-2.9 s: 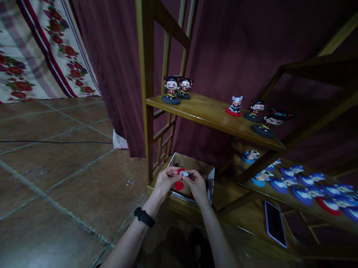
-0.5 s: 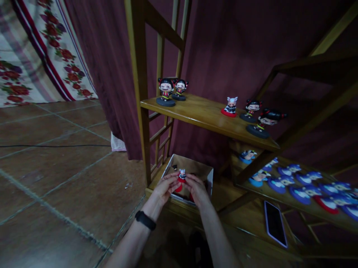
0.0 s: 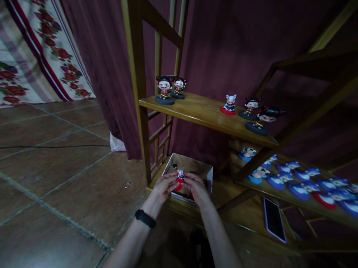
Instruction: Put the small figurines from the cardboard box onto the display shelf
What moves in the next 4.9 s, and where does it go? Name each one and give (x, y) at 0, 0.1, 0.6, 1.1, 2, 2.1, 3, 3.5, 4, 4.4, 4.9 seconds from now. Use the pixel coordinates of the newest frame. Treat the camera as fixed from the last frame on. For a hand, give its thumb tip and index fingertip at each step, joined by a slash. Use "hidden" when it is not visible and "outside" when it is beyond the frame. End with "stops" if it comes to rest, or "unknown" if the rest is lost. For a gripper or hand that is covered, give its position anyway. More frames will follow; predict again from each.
white-haired figurine on red base: (181, 176) (180, 176) (180, 175) (183, 174) (175, 173) (176, 170) (215, 97) (214, 97) (213, 101) stops
left hand: (178, 176)/(178, 174) (178, 177)/(178, 174) (178, 177)/(178, 172) (183, 179)/(180, 172) (183, 182)/(177, 169) (184, 180)/(177, 166) (227, 108)/(219, 99) (229, 104)/(216, 79) (235, 104)/(242, 87) (236, 111)/(243, 99) (235, 114)/(241, 96)
right hand: (185, 178)/(184, 174) (185, 178)/(183, 174) (182, 179)/(182, 173) (183, 177)/(183, 175) (193, 177)/(189, 175) (193, 178)/(189, 175) (197, 181)/(194, 180) (199, 181)/(195, 180) (199, 179)/(196, 179) (202, 180)/(198, 179) (199, 179)/(195, 178)

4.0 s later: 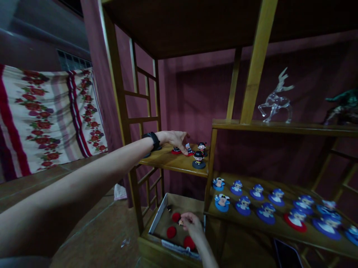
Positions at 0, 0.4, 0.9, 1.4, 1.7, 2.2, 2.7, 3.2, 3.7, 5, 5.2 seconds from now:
left hand: (186, 152)/(192, 139) (188, 155)/(196, 145) (189, 157)/(196, 143) (175, 155)/(182, 139) (176, 156)/(182, 144) (177, 156)/(182, 144) (178, 155)/(183, 144) (178, 155)/(183, 142) (173, 145)/(171, 128) (161, 222)/(161, 216) (161, 222)/(161, 216)
right hand: (183, 217)/(182, 218) (185, 217)/(184, 217) (182, 217)/(181, 217) (182, 217)/(181, 217) (183, 216)/(181, 216) (183, 216)/(181, 217) (183, 215)/(182, 216) (181, 218)/(180, 218) (185, 215)/(184, 216) (186, 242)/(189, 236) (184, 244)/(185, 238)

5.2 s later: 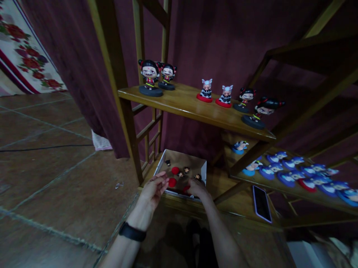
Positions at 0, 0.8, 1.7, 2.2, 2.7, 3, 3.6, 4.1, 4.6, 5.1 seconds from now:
round red base: (172, 182) hidden (171, 179) (170, 178) (171, 179) (172, 178) (178, 178) (175, 181) (172, 183) (181, 180)
round red base: (186, 188) (188, 175) stops
small black-haired figurine: (198, 177) hidden hidden hidden (195, 175) (194, 174) (189, 177) (188, 177) (195, 176) (196, 175)
left hand: (165, 179)/(165, 173) (173, 181)/(173, 177) (172, 182)/(170, 177) (168, 178)/(169, 175) (168, 177)/(170, 175) (170, 176)/(170, 175) (177, 178)/(176, 178) (182, 188)/(187, 183) (186, 194)/(191, 190) (183, 182)/(182, 179)
right hand: (186, 192)/(186, 188) (190, 174)/(187, 172) (199, 177)/(196, 171) (196, 178)/(193, 176) (193, 177)/(193, 174) (192, 175)/(192, 175) (189, 177)/(188, 176) (191, 176)/(189, 174) (192, 175)/(193, 173) (196, 176)/(196, 174)

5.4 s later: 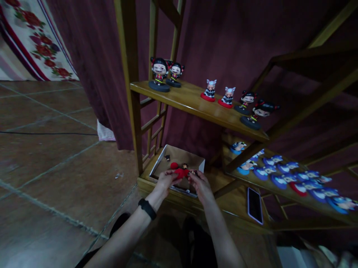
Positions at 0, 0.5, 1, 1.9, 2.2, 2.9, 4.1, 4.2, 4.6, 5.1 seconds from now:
small black-haired figurine: (193, 173) (193, 172) (190, 172) (189, 173) (188, 173) (187, 174) (182, 171) (182, 171) (180, 170) (180, 168)
right hand: (192, 173)/(192, 171) (189, 172)/(189, 168) (187, 172)/(188, 168) (185, 174)/(185, 169) (186, 174)/(185, 170) (185, 175)/(184, 169) (182, 174)/(182, 174) (182, 175)/(182, 174) (181, 174)/(181, 174) (183, 173)/(183, 172)

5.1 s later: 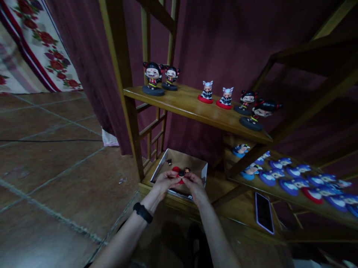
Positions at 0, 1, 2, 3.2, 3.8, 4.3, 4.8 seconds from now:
round red base: (180, 181) (179, 177) (180, 180) (183, 171) (180, 174) (180, 178) (181, 179)

